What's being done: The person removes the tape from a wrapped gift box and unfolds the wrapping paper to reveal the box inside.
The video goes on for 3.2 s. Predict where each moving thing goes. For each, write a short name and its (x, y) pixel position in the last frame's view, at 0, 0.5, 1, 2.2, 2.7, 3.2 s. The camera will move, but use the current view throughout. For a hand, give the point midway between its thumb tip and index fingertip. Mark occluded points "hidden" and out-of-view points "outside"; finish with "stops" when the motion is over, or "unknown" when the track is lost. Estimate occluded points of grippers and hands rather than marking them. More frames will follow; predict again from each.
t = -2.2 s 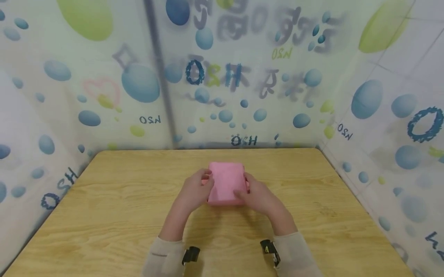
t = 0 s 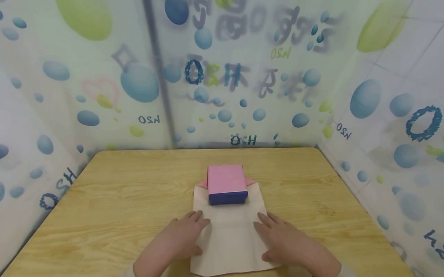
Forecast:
left hand: (201, 236) (196, 236) (197, 237) (215, 181) (204, 167) unknown
right hand: (254, 240) (253, 247) (254, 243) (235, 180) (237, 164) unknown

